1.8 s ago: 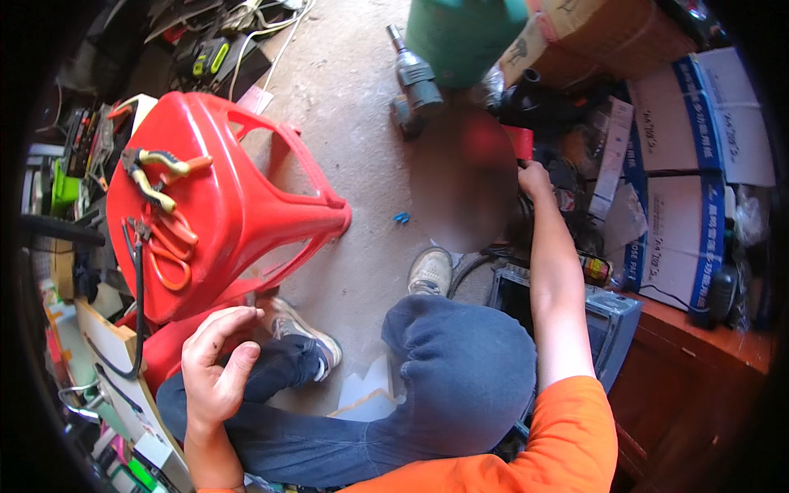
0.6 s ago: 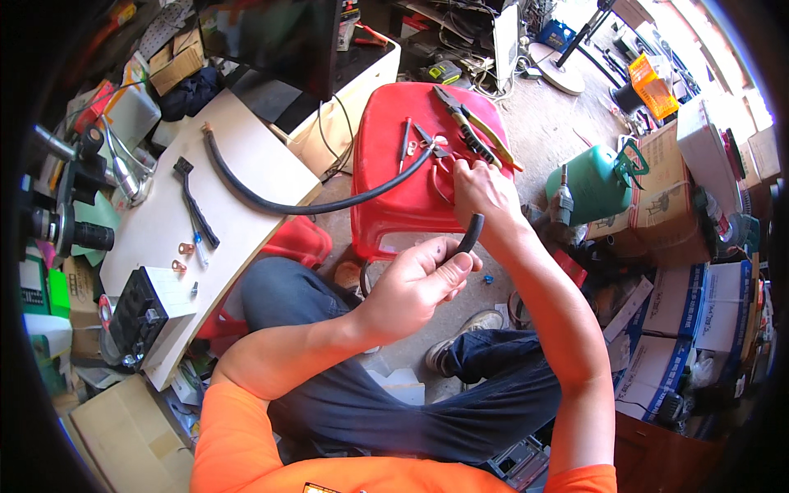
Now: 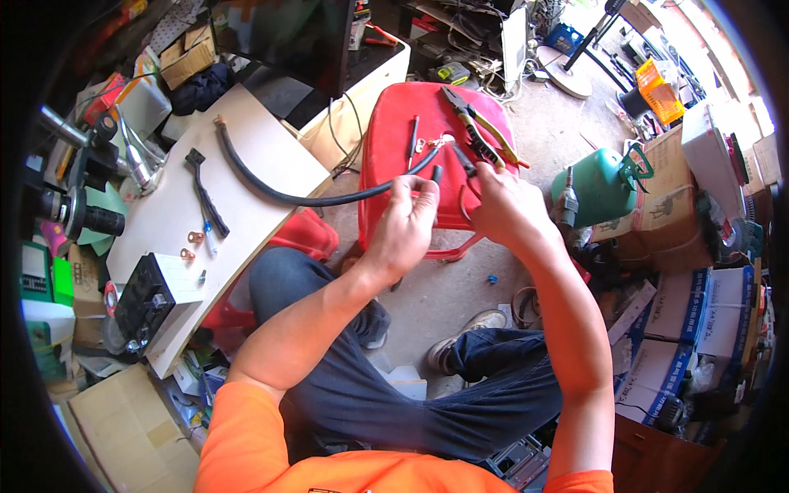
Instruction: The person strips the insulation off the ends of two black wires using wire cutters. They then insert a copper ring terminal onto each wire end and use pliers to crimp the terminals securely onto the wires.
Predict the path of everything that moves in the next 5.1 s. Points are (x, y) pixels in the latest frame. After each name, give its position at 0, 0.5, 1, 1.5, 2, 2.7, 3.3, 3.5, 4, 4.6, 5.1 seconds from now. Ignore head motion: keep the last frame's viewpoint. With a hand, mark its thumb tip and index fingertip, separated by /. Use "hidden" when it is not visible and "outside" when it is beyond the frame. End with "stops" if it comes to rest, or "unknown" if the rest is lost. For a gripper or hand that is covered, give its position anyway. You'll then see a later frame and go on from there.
black insulated wire: (435, 177) (485, 254) (502, 289) (503, 294) (503, 293) (499, 307) (501, 287) (507, 290) (513, 291) (487, 295) (482, 298)
red-handled scissors: (470, 176) (529, 322) (508, 334) (508, 334) (508, 332) (517, 339) (507, 329) (510, 332) (501, 328) (506, 334) (508, 336)
left hand: (434, 189)/(429, 188) (478, 264)/(477, 254) (492, 295)/(492, 287) (495, 298)/(494, 294) (494, 296)/(493, 296) (488, 312)/(493, 303) (501, 293)/(499, 285) (497, 299)/(504, 285) (504, 291)/(498, 299) (504, 312)/(486, 304) (501, 314)/(477, 305)
right hand: (480, 202)/(486, 180) (506, 334)/(504, 305) (482, 346)/(485, 311) (481, 343)/(486, 308) (480, 341)/(485, 304) (494, 340)/(486, 335) (488, 324)/(490, 303) (487, 332)/(489, 309) (483, 320)/(484, 302) (480, 337)/(476, 323) (486, 329)/(484, 308)

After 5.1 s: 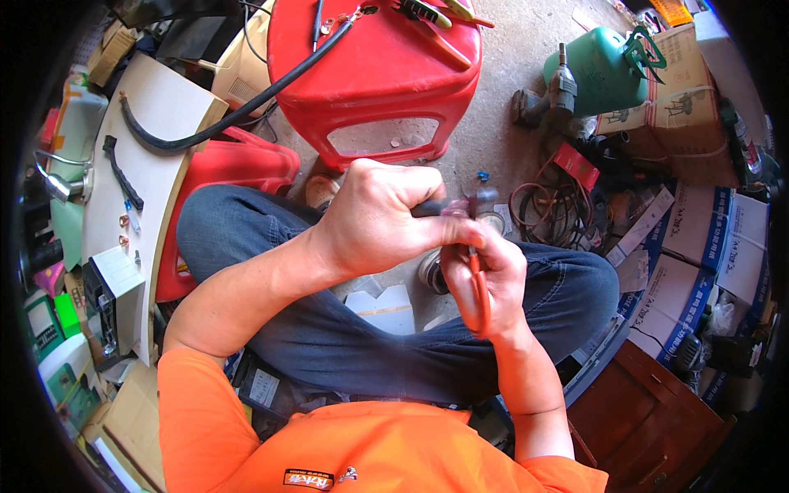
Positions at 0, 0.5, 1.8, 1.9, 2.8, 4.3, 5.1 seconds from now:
black insulated wire: (434, 208) (423, 176) (460, 190) (463, 190) (460, 193) (460, 164) (454, 190)
red-handled scissors: (476, 265) (524, 220) (401, 17) stops
left hand: (467, 230)/(428, 218) (441, 192)/(437, 193) (463, 215)/(459, 205) (466, 214)/(464, 205) (459, 215)/(461, 199) (446, 176)/(447, 155) (449, 174)/(451, 162)
right hand: (451, 250)/(442, 222) (485, 190)/(500, 161) (467, 204)/(473, 192) (471, 204)/(479, 198) (472, 204)/(483, 189) (475, 200)/(477, 171) (475, 173)/(476, 166)

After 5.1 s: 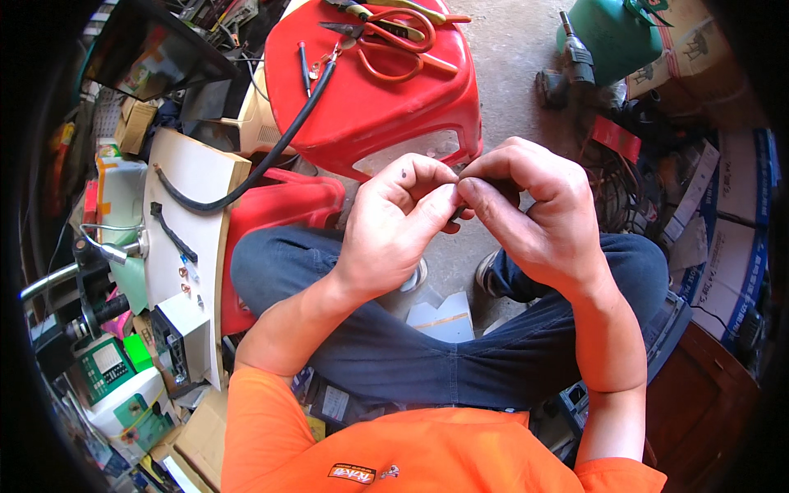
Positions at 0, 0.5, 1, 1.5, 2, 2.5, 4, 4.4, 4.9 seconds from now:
black insulated wire: (459, 207) (451, 189) (443, 175) (428, 166) (422, 171) (423, 156) (431, 171) (433, 173) (437, 174)
orange-handled wire cutters: (425, 54) (425, 54) (425, 54) (415, 47) (470, 52) (511, 138) (463, 229) (467, 229) (476, 228)
left hand: (452, 191)/(454, 178) (445, 182)/(450, 175) (429, 174)/(432, 166) (405, 162)/(421, 156) (404, 161)/(415, 155) (423, 176)/(409, 143) (415, 179)/(413, 170) (419, 183)/(420, 176) (422, 184)/(424, 178)
right hand: (474, 186)/(475, 179) (468, 163)/(461, 169) (453, 47)/(463, 46) (437, 59)/(451, 50) (504, 85)/(524, 92) (556, 211)/(549, 209) (493, 214)/(456, 227) (495, 208)/(460, 227) (491, 211)/(472, 231)

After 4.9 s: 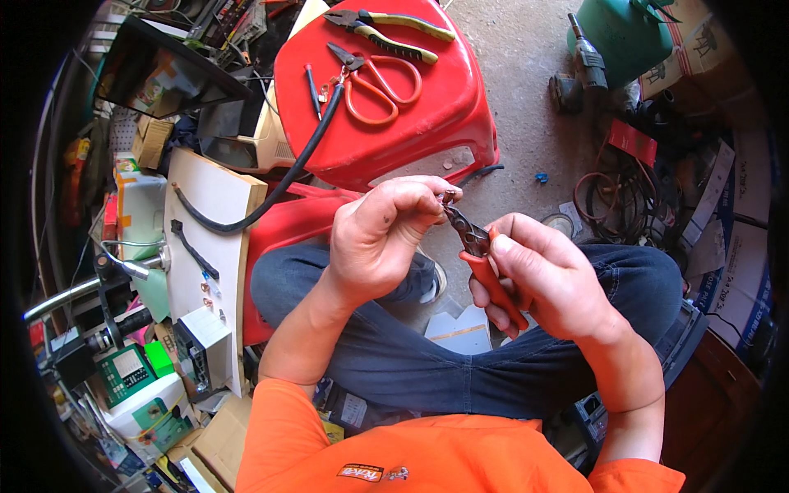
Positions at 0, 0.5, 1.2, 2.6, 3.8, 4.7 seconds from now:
black insulated wire: (445, 200) (447, 194) (451, 198) (442, 196) (491, 184) (505, 182)
orange-handled wire cutters: (482, 255) (476, 252) (480, 254) (503, 248) (529, 236) (522, 238)
left hand: (431, 210)/(432, 204) (438, 207)/(436, 198) (438, 210)/(440, 202) (417, 195)/(424, 177) (479, 194)/(487, 198) (496, 200)/(504, 203)
right hand: (498, 237)/(481, 255) (493, 239)/(470, 244) (501, 231)/(475, 248) (522, 247)/(495, 246) (534, 248)/(530, 226) (539, 232)/(529, 231)

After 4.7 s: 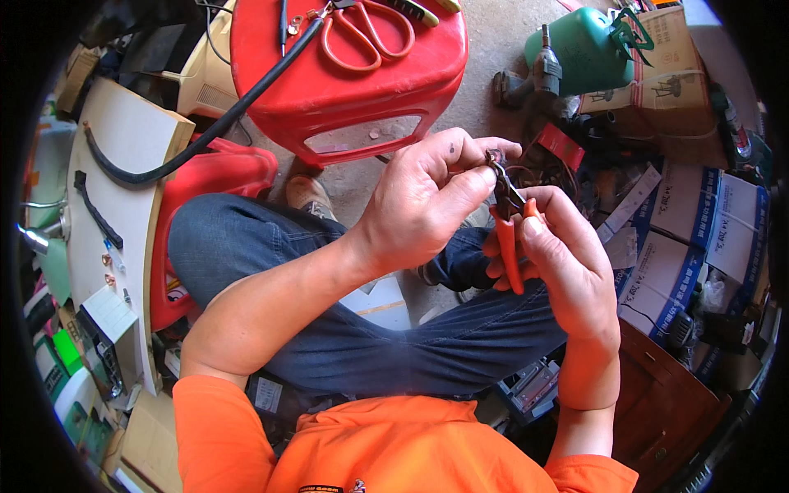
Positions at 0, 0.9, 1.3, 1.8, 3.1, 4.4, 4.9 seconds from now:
black insulated wire: (494, 161) (486, 166) (486, 175) (491, 173) (460, 184) (453, 198) (454, 200)
orange-handled wire cutters: (510, 218) (555, 226) (517, 199) (503, 200) (579, 225) (503, 229) (503, 236)
left hand: (482, 177)/(489, 181) (477, 183)/(489, 183) (467, 172)/(470, 177) (479, 199)/(484, 170) (455, 210)/(451, 191) (450, 220)/(447, 197) (448, 218)/(449, 197)
right hand: (529, 215)/(508, 212) (571, 231)/(542, 207) (477, 223)/(481, 183) (470, 214)/(477, 186) (594, 252)/(548, 252) (505, 255)/(525, 210) (507, 255)/(520, 215)

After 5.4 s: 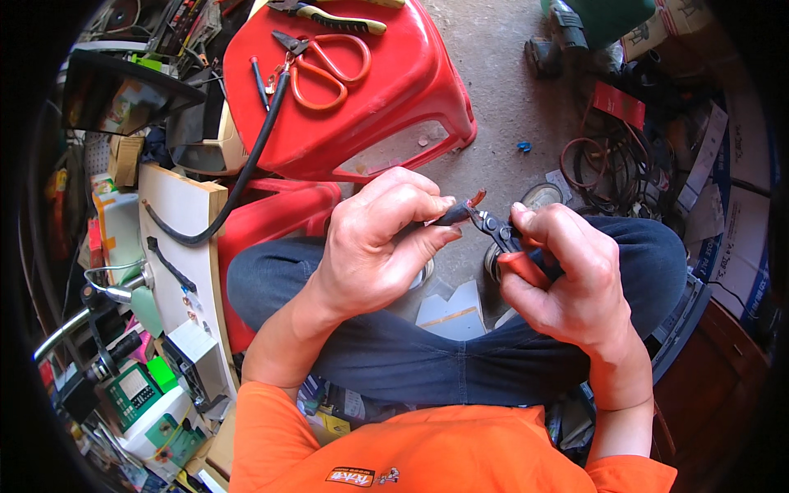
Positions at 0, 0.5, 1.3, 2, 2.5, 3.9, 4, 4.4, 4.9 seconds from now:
black insulated wire: (452, 214) (451, 209) (447, 194) (469, 225) (367, 227) (422, 194) (419, 191) (430, 199) (450, 210)
orange-handled wire cutters: (514, 245) (512, 239) (619, 200) (554, 177) (321, 4) (324, 18) stops
copper ring terminal: (270, 85) (270, 85) (270, 85) (270, 85) (270, 85) (489, 176) (482, 183) (476, 190) (466, 198)
left hand: (447, 234)/(442, 213) (450, 225)/(435, 210) (451, 217)/(430, 206) (469, 199)/(481, 205) (481, 216)/(491, 232) (420, 207)/(430, 160) (417, 206)/(424, 165) (421, 212)/(431, 175) (436, 220)/(439, 203)
right hand: (517, 259)/(522, 222) (515, 255)/(521, 214) (571, 228)/(580, 176) (519, 184)/(523, 165) (327, 20)/outside (504, 171)/(483, 155) (502, 171)/(476, 158) (489, 181)/(471, 162) (484, 182)/(475, 164)

